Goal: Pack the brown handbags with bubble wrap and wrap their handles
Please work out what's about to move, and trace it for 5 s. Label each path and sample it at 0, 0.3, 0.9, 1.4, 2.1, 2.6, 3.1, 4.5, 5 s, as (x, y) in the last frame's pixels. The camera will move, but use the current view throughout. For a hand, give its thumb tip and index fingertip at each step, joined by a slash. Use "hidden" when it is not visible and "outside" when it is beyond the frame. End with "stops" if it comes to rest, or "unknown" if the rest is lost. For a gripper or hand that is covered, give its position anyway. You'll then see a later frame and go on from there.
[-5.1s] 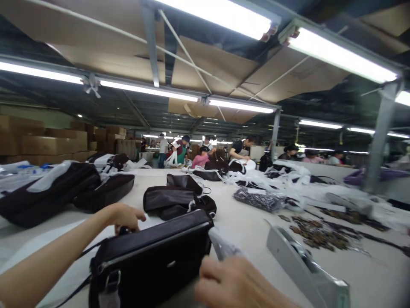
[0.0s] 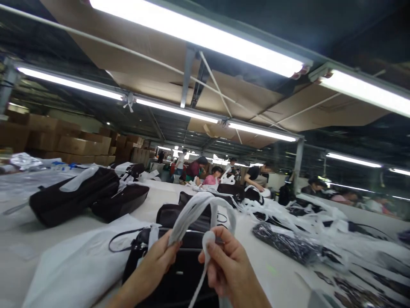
dark brown handbag with white-wrapped handles: (176, 269) (176, 272) (183, 275) (187, 290) (186, 295) outside (187, 305) (189, 289) (189, 292)
thin white tie strip: (206, 257) (201, 270) (206, 287) (206, 242) (220, 253) (218, 202) (218, 198) stops
left hand: (183, 239)/(183, 247) (185, 248)/(184, 255) (175, 293)/(192, 263) (205, 219)/(205, 220) (213, 201)/(203, 209) (214, 194)/(210, 204) (217, 194)/(211, 198) (211, 197)/(214, 204) (208, 196)/(212, 201)
right hand: (206, 240)/(206, 241) (199, 246)/(201, 256) (211, 238)/(198, 238) (231, 252)/(217, 240) (208, 206)/(205, 215) (225, 239)/(222, 214) (233, 198)/(222, 210) (216, 196)/(218, 209) (218, 188)/(219, 191)

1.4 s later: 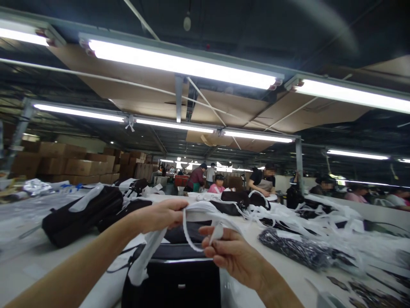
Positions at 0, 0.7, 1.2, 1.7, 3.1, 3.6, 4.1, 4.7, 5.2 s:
dark brown handbag with white-wrapped handles: (174, 278) (175, 285) (173, 290) (172, 285) (176, 277) (176, 280) (176, 279) (174, 278) (176, 293)
thin white tie strip: (191, 240) (205, 250) (199, 206) (198, 202) (200, 202) (198, 204) (197, 208) (200, 197) (209, 182)
left hand: (190, 221)/(190, 222) (198, 206)/(192, 214) (198, 200)/(196, 208) (199, 199)/(196, 203) (193, 202)/(197, 207) (192, 201)/(196, 205) (190, 199)/(195, 204) (196, 198)/(198, 199) (199, 206)/(210, 200)
right hand: (210, 245)/(203, 238) (192, 210)/(193, 219) (199, 232)/(201, 215) (203, 200)/(199, 211) (199, 201)/(202, 212) (198, 194)/(203, 197) (199, 196)/(197, 203) (206, 183)/(202, 187) (209, 172)/(208, 173)

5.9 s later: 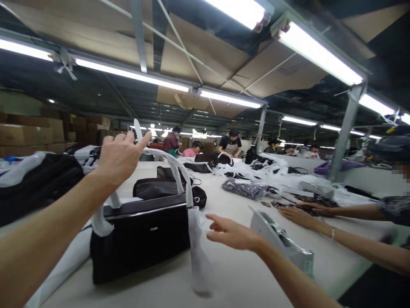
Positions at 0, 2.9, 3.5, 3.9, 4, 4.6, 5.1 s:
dark brown handbag with white-wrapped handles: (144, 240) (141, 227) (143, 221) (144, 223) (145, 222) (150, 222) (153, 222)
thin white tie strip: (138, 134) (171, 180) (173, 184) (174, 184) (175, 185) (179, 186) (180, 185)
left hand: (135, 148)/(150, 134) (171, 228)/(182, 212) (177, 229)/(186, 205) (176, 219)/(187, 205) (177, 218)/(187, 205) (189, 217)/(196, 211) (189, 214)/(191, 215)
right hand: (207, 232)/(206, 217) (180, 216)/(172, 218) (196, 216)/(192, 213) (197, 211)/(200, 210) (205, 203)/(206, 202) (206, 209)/(204, 199) (211, 206)/(210, 196)

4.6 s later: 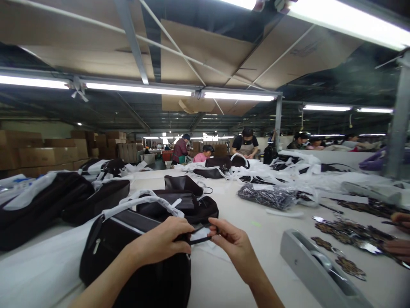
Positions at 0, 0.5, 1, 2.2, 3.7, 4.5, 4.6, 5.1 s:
dark brown handbag with white-wrapped handles: (135, 258) (138, 260) (137, 262) (131, 257) (113, 236) (112, 243) stops
thin white tie strip: (176, 204) (177, 203) (176, 203) (169, 201) (159, 198) (158, 200) stops
small white protective sleeve: (201, 236) (201, 236) (201, 236) (208, 238) (191, 209) (191, 210) (191, 211) (194, 215)
left hand: (189, 248)/(198, 239) (190, 242)/(192, 244) (190, 235)/(190, 243) (189, 227)/(188, 241) (181, 220)/(185, 230) (182, 224)/(185, 237) (182, 224)/(185, 237) (180, 228)/(183, 240)
right hand: (211, 237)/(208, 222) (216, 235)/(216, 218) (210, 245)/(204, 228) (220, 238)/(217, 239) (187, 209)/(181, 213) (197, 205)/(189, 205) (196, 206)/(188, 207) (200, 212)/(191, 202)

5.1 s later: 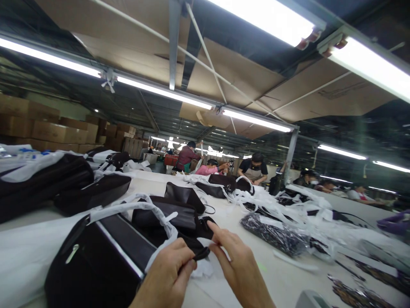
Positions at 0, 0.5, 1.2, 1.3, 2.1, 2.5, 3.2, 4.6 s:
dark brown handbag with white-wrapped handles: (109, 264) (113, 268) (110, 271) (110, 271) (115, 273) (116, 274) (120, 276) outside
small white protective sleeve: (206, 244) (216, 265) (213, 267) (213, 270) (217, 278) (213, 283) (201, 280) hidden
left hand: (193, 261)/(195, 281) (193, 265)/(197, 287) (188, 276)/(198, 294) (188, 276)/(198, 293) (176, 294)/(193, 292) (179, 289)/(196, 279) (186, 283)/(200, 285) unknown
right hand: (216, 244)/(207, 228) (227, 262)/(214, 238) (225, 265)/(210, 260) (224, 266)/(208, 261) (213, 279)/(197, 250) (216, 283)/(199, 256) (201, 284)/(201, 221) unknown

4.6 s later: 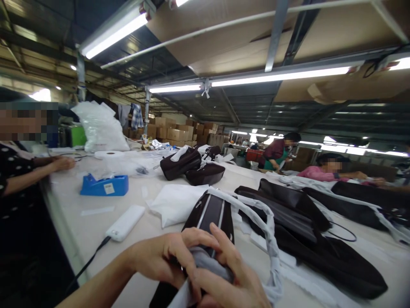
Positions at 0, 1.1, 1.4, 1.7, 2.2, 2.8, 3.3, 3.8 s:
dark brown handbag with white-wrapped handles: (205, 235) (202, 244) (204, 245) (206, 247) (206, 249) (209, 253) (208, 251) (210, 249)
small white protective sleeve: (202, 264) (145, 281) (145, 274) (147, 276) (142, 282) (144, 294) (151, 277) (165, 289)
left hand: (201, 299)/outside (174, 276)/(172, 291) (174, 279)/(169, 289) (178, 277)/(175, 286) (175, 281)/(169, 286) (181, 296)/outside (174, 280)/outside outside/(172, 289)
right hand: (202, 292)/(191, 274) (184, 273)/(179, 274) (183, 279)/(175, 279) (184, 272)/(177, 274) (180, 276)/(173, 273) (177, 290)/(167, 297) (177, 292)/outside (177, 291)/(170, 303)

